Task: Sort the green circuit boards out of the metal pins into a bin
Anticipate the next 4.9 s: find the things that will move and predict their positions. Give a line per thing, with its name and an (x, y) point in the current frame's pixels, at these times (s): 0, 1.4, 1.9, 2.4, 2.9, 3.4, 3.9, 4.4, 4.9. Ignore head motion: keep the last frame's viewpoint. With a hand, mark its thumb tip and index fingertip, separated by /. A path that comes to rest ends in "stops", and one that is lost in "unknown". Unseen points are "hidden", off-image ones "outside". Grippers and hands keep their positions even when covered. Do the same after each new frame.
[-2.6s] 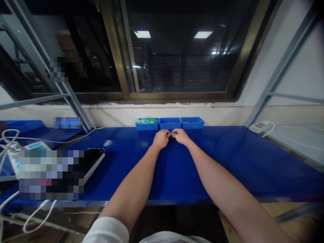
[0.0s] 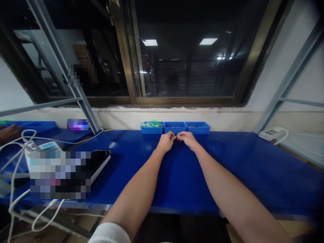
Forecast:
blue plastic bin: (152, 128) (152, 128) (152, 128) (152, 128) (152, 128) (152, 128) (152, 128) (152, 127) (154, 138)
bunch of green circuit boards: (152, 125) (152, 125) (152, 125) (152, 125) (152, 125) (152, 125) (152, 125) (151, 127) (152, 135)
left hand: (175, 137)/(175, 137) (178, 143)/(173, 139) (178, 144)/(173, 139) (178, 144)/(171, 138) (177, 147)/(170, 139) (174, 147)/(169, 140) (167, 140)/(163, 132) (163, 136)/(162, 134) (164, 140)/(166, 140)
right hand: (178, 137)/(176, 137) (179, 140)/(177, 139) (178, 141)/(177, 140) (179, 142)/(177, 141) (180, 147)/(178, 142) (179, 146)/(180, 141) stops

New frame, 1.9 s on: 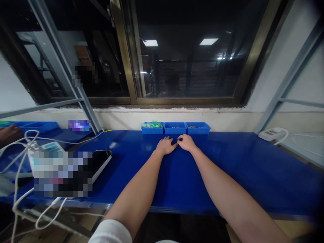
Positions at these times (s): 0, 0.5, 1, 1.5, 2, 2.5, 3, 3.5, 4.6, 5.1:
blue plastic bin: (152, 129) (152, 129) (152, 129) (152, 129) (152, 129) (152, 127) (154, 138) (176, 144) (178, 136) (178, 137)
bunch of green circuit boards: (152, 125) (152, 125) (152, 125) (152, 125) (152, 125) (151, 127) (152, 135) (179, 140) (178, 137) (176, 141)
left hand: (178, 144)/(173, 139) (178, 144)/(171, 139) (177, 147)/(170, 139) (174, 147)/(169, 140) (167, 141)/(163, 132) (163, 137)/(162, 134) (164, 140)/(166, 140) (176, 134)/(173, 130) (171, 140)/(165, 135) unknown
right hand: (178, 141)/(177, 140) (179, 142)/(177, 141) (180, 147)/(178, 142) (179, 146)/(180, 141) (179, 146)/(180, 142) (179, 146)/(180, 142) (180, 144)/(180, 141) (186, 136)/(188, 138) (184, 138)/(191, 134) (183, 142)/(188, 128)

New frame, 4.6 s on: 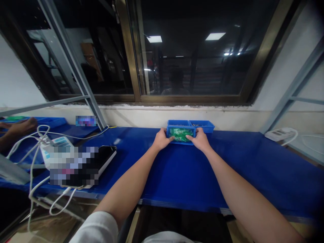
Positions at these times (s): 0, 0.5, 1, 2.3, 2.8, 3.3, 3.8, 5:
blue plastic bin: (181, 134) (181, 135) (182, 133) (184, 123) (166, 127) (153, 130) (153, 129) (156, 126)
bunch of green circuit boards: (181, 134) (179, 139) (180, 146) stops
right hand: (187, 136)/(194, 132) (185, 140)/(191, 126) (195, 127)/(191, 130) (194, 125)/(192, 126) (187, 134)/(191, 127) (179, 143)/(184, 134) (177, 147)/(183, 135) (181, 136)/(185, 130)

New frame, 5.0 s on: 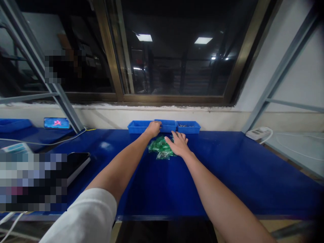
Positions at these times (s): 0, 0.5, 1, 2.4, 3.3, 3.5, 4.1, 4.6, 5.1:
blue plastic bin: (165, 126) (166, 132) (176, 129) (160, 134) (164, 129) (167, 131) (165, 128) (164, 128) (160, 130)
bunch of short metal pins: (166, 126) (168, 132) (179, 132) (167, 144) (165, 148) stops
left hand: (159, 128)/(161, 126) (160, 135)/(163, 133) (170, 144)/(167, 138) (169, 148)/(168, 139) (171, 149)/(168, 143) (172, 150)/(169, 144) (168, 142)/(163, 137) (169, 148)/(164, 144) unknown

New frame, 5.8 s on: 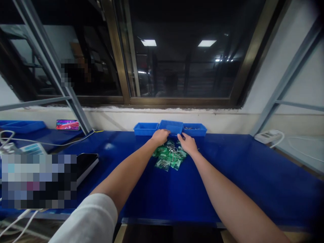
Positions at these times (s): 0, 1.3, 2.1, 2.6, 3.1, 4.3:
blue plastic bin: (194, 130) (197, 132) (174, 128) (172, 133) hidden (169, 134)
bunch of long metal pins: (192, 128) (194, 130) (175, 129) (172, 133) hidden (170, 150)
left hand: (168, 136)/(170, 136) (156, 137)/(153, 129) (166, 132)/(164, 132) (159, 129)/(163, 132) (182, 161)/(180, 136) (179, 161)/(177, 140)
right hand: (179, 135)/(180, 134) (194, 137)/(199, 132) (176, 136)/(182, 132) (182, 128)/(180, 129) unknown

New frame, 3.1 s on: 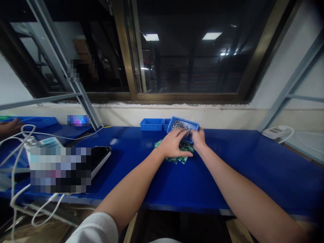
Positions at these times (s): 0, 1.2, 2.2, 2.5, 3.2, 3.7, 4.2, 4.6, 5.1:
blue plastic bin: hidden (178, 127) (177, 126) (183, 119) (175, 119) (206, 125) (205, 126) (205, 126) (197, 126)
left hand: (190, 153)/(188, 130) (186, 153)/(184, 134) (186, 147)/(180, 139) (186, 145)/(182, 137) (173, 129)/(168, 129) (165, 126)/(158, 116) (160, 128)/(154, 121) stops

